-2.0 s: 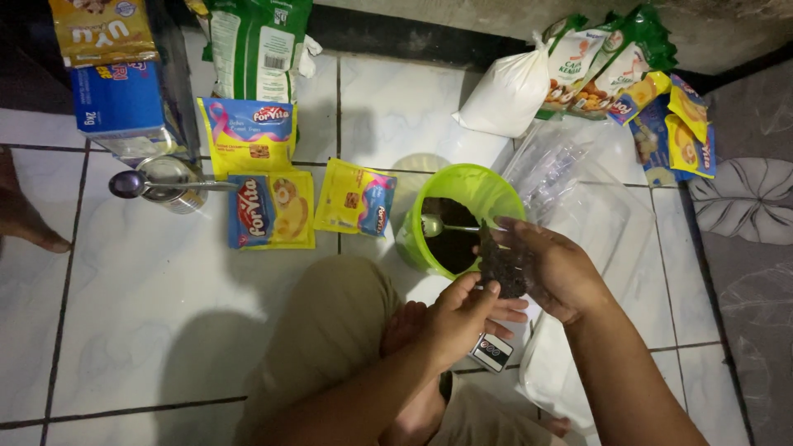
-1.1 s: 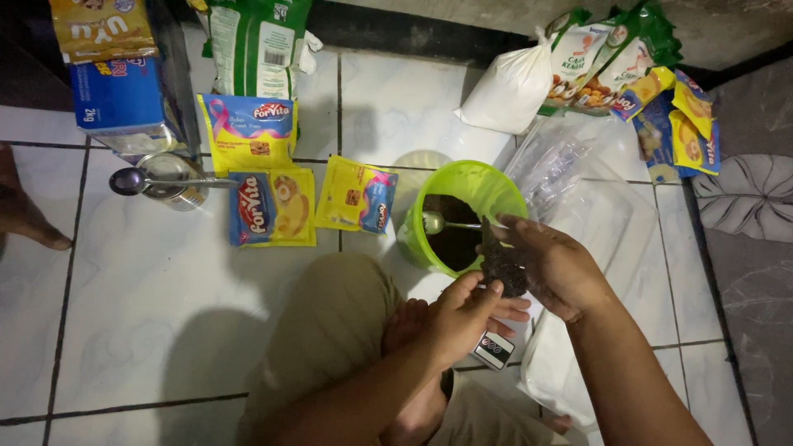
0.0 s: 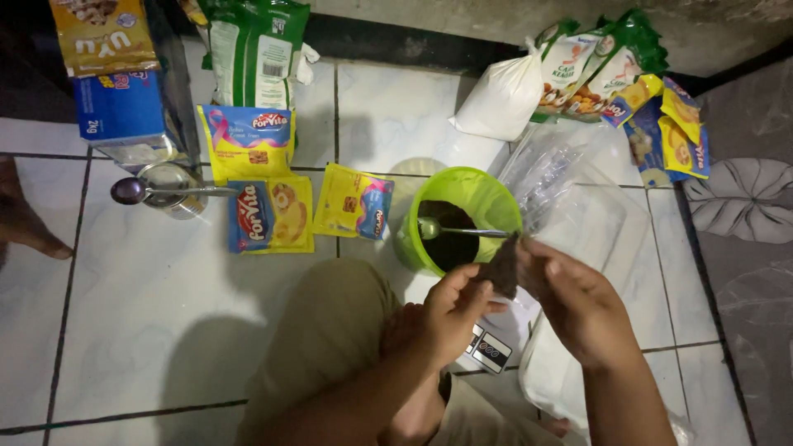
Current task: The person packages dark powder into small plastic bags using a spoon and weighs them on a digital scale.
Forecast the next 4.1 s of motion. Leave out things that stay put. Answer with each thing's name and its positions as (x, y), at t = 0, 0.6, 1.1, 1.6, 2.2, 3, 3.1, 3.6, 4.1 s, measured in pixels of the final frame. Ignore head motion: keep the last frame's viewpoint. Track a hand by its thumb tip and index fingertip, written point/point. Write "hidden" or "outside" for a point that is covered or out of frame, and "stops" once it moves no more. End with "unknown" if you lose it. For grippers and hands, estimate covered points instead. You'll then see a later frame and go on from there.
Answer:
small clear plastic bag of dark powder: (502, 268) (538, 308) (523, 295) (529, 294) (529, 294) (529, 294) (526, 293) (582, 332) (524, 269)
left hand: (485, 284)/(493, 271) (492, 290)/(490, 268) (483, 287)/(483, 271) (485, 289)/(489, 277) (483, 288)/(487, 275) (484, 289)/(487, 275) (486, 289)/(488, 275) (525, 328)/(523, 288) (491, 281)/(495, 274)
right hand: (551, 269)/(531, 244) (582, 309)/(573, 304) (547, 298)/(542, 297) (557, 319)/(559, 318) (558, 316)/(556, 320) (536, 319)/(542, 318) (539, 318)/(544, 314) (580, 319)/(587, 324) (515, 237)/(497, 242)

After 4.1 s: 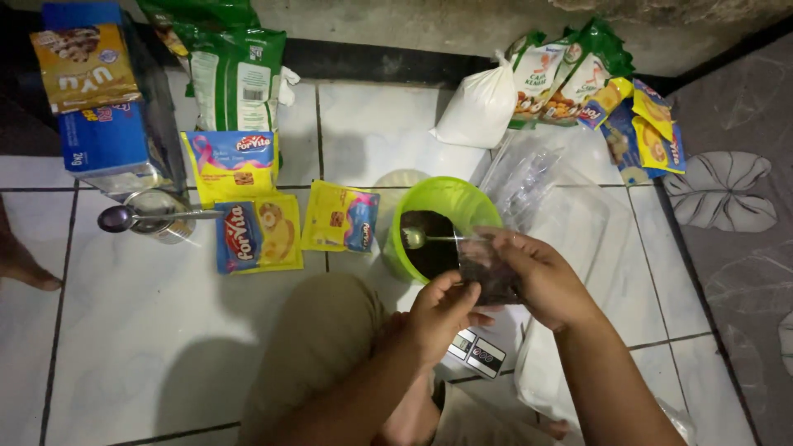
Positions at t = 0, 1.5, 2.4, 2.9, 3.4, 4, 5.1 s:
small clear plastic bag of dark powder: (489, 270) (476, 271) (477, 274) (481, 271) (498, 294) (525, 302) (513, 297)
left hand: (476, 286)/(480, 279) (483, 286)/(486, 276) (483, 286)/(487, 279) (483, 286)/(484, 277) (486, 301)/(487, 278) (451, 281)/(454, 269) (452, 284)/(455, 270)
right hand: (492, 241)/(476, 247) (491, 240)/(473, 233) (494, 238)/(475, 234) (502, 238)/(482, 228) (536, 307)/(533, 261) (552, 297)/(542, 293) (550, 312)/(546, 312)

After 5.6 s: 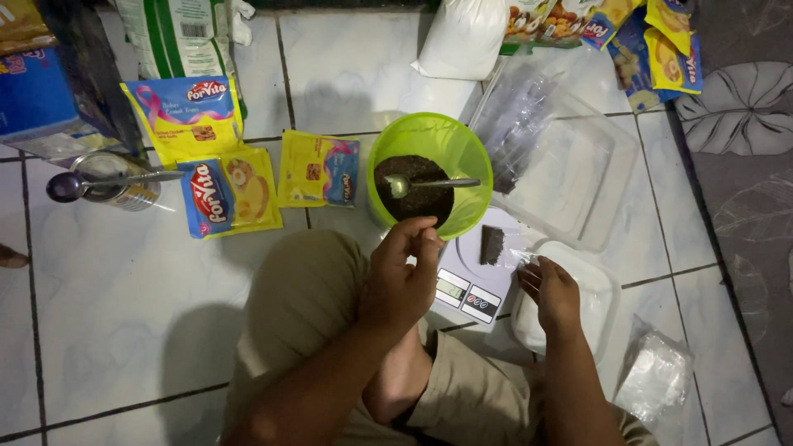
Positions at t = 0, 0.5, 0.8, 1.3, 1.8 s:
small clear plastic bag of dark powder: (496, 247) (496, 247) (495, 244) (467, 273) (437, 224)
left hand: (429, 237)/(434, 220) (427, 235)/(433, 220) (429, 234)/(435, 220) (482, 266)/(475, 226) (465, 247)/(461, 234)
right hand: (541, 258)/(538, 258) (540, 258)/(538, 259) (528, 259)/(532, 254) (550, 232)/(544, 232) (474, 182)/(453, 170)

